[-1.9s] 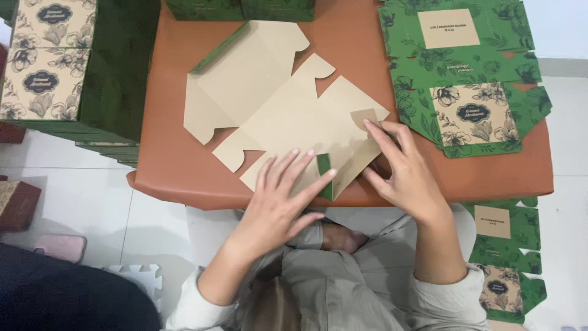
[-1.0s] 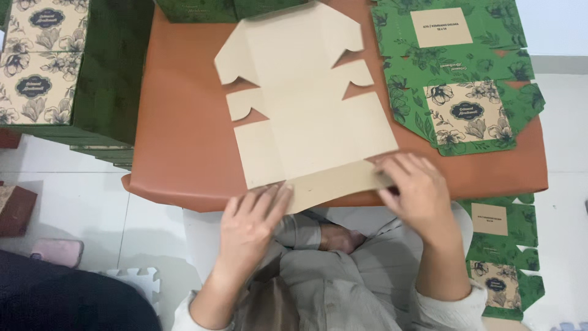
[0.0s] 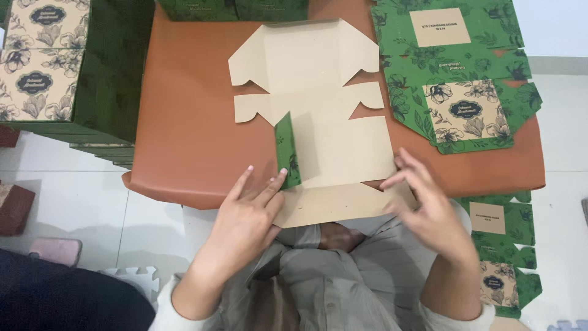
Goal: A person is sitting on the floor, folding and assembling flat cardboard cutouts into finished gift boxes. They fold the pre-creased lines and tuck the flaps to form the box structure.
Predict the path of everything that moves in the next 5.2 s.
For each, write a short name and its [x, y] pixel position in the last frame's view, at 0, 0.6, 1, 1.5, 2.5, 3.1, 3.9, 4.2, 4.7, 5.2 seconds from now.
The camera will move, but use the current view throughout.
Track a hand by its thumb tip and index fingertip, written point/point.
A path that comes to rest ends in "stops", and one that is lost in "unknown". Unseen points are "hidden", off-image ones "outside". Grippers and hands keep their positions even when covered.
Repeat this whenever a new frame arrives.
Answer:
green and kraft cardboard gift box blank: [311, 118] [320, 121] [319, 118] [322, 114] [327, 84] [328, 79] [328, 90] [325, 95] [335, 101] [335, 99]
left hand: [271, 224]/[275, 204] [275, 220]/[288, 197] [290, 245]/[292, 189] [311, 250]/[302, 168] [309, 166]/[302, 149] [299, 142]/[298, 138] [300, 147]/[294, 148] [279, 139]/[269, 141] [278, 138]/[268, 140] [285, 154]/[272, 147]
right hand: [382, 202]/[382, 192] [380, 142]/[387, 122] [357, 144]/[351, 115] [370, 226]/[361, 149] [304, 159]/[308, 151] [319, 134]/[312, 130] [312, 140]/[307, 142] [304, 141]/[296, 140] stops

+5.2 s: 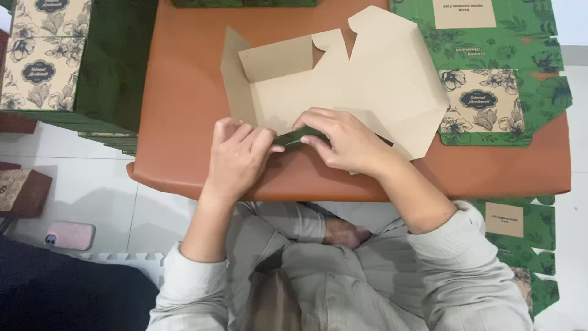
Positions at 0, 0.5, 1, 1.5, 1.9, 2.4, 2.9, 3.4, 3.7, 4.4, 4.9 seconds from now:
green and kraft cardboard gift box blank: [334, 90] [334, 89] [330, 87] [329, 90] [329, 88] [328, 90] [329, 91] [327, 92] [325, 90] [322, 85] [323, 85]
left hand: [282, 147]/[270, 140] [276, 145]/[270, 127] [269, 144]/[264, 143] [273, 144]/[268, 146] [269, 138]/[263, 144] [272, 143]/[264, 141] [272, 143]/[261, 144] [271, 138]/[266, 140] [274, 141]/[275, 140] [260, 145]/[261, 141] [259, 146]/[261, 142]

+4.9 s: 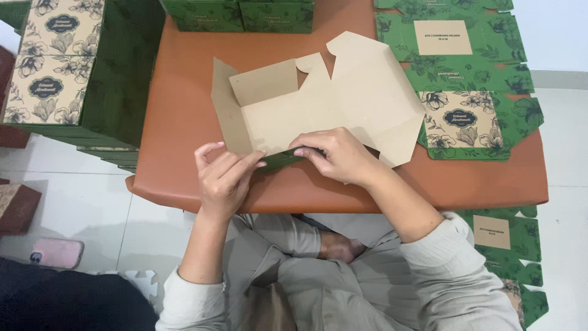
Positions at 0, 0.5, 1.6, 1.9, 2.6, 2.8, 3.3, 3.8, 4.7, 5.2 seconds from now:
left hand: [258, 160]/[260, 156] [263, 154]/[266, 156] [270, 161]/[265, 159] [273, 156]/[265, 158] [277, 158]/[268, 156] [276, 153]/[266, 153] [275, 157]/[263, 157] [286, 159]/[273, 156] [279, 159]/[268, 156] [267, 167]/[265, 160]

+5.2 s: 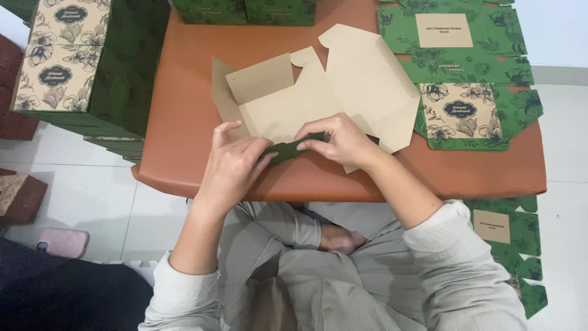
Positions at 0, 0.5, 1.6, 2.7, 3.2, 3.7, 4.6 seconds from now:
green and kraft cardboard gift box blank: [316, 96] [314, 98] [342, 118] [329, 104] [323, 124] [259, 127] [263, 127]
left hand: [270, 155]/[268, 148] [276, 155]/[266, 152] [296, 162]/[289, 163] [266, 173]/[276, 158] [309, 201]/[314, 204] [271, 229]/[262, 172] [304, 171]/[304, 175]
right hand: [300, 145]/[294, 146] [301, 146]/[294, 144] [326, 155]/[317, 157] [356, 145]/[344, 148] [347, 233]/[338, 198] [356, 153]/[343, 131] [328, 172]/[330, 172]

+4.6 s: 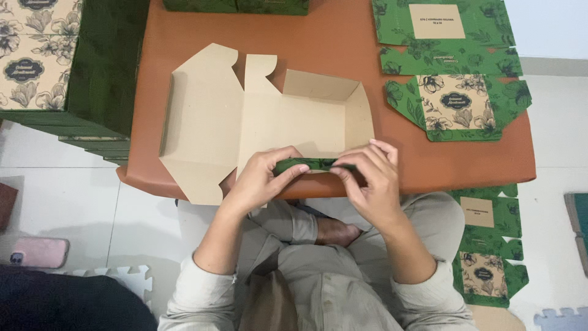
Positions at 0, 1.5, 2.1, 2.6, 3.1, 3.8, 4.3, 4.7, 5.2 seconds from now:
green and kraft cardboard gift box blank: [262, 121] [262, 127] [263, 124] [268, 119] [264, 122] [272, 122] [261, 123] [268, 92] [282, 87]
left hand: [307, 166]/[306, 170] [311, 162]/[318, 164] [313, 164]/[318, 167] [313, 165]/[319, 169] [314, 162]/[320, 167] [311, 215]/[292, 169] [200, 171]/[166, 167] [280, 182]/[219, 124] [217, 62]/[201, 53]
right hand: [332, 166]/[334, 166] [342, 163]/[347, 163] [339, 173]/[343, 174] [337, 170]/[338, 166] [339, 165]/[333, 161] [349, 164]/[340, 151] [339, 183]/[336, 142] [330, 173]/[334, 130] [357, 79]/[365, 75]

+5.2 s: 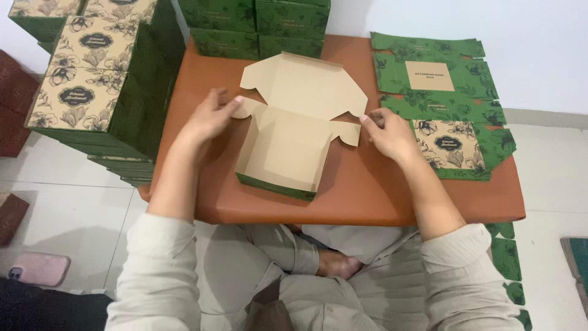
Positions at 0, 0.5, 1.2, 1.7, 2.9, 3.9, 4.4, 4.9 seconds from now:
green and kraft cardboard gift box blank: [296, 123] [299, 126] [296, 119] [296, 128] [302, 113] [316, 110] [324, 127] [329, 136]
left hand: [242, 100]/[226, 91] [326, 219]/[310, 181] [260, 110]/[241, 98] [269, 128]/[263, 112] [277, 104]/[264, 100] [261, 91]/[265, 80] [317, 182]/[315, 180] [307, 183]/[305, 183]
right hand: [361, 120]/[368, 117] [356, 132]/[366, 115] [361, 110]/[366, 105] [341, 124]/[330, 108] [337, 116]/[340, 99] [357, 110]/[350, 108] [370, 151]/[359, 147] [340, 169]/[345, 167]

